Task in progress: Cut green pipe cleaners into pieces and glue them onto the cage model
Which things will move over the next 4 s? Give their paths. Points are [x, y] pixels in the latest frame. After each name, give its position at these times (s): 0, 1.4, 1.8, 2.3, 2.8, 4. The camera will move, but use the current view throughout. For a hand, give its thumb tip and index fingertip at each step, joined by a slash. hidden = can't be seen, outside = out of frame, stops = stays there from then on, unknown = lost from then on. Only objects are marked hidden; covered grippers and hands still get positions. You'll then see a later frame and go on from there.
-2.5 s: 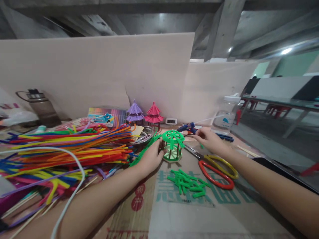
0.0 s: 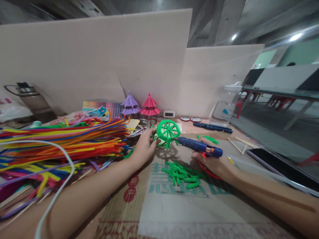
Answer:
blue hot glue gun: [201, 147] [199, 149] [200, 148] [200, 148] [198, 149] [186, 120]
right hand: [191, 151]/[197, 153] [190, 154]/[195, 153] [192, 153]/[195, 153] [192, 152]/[196, 153] [190, 153]/[194, 153] [185, 125]/[186, 126]

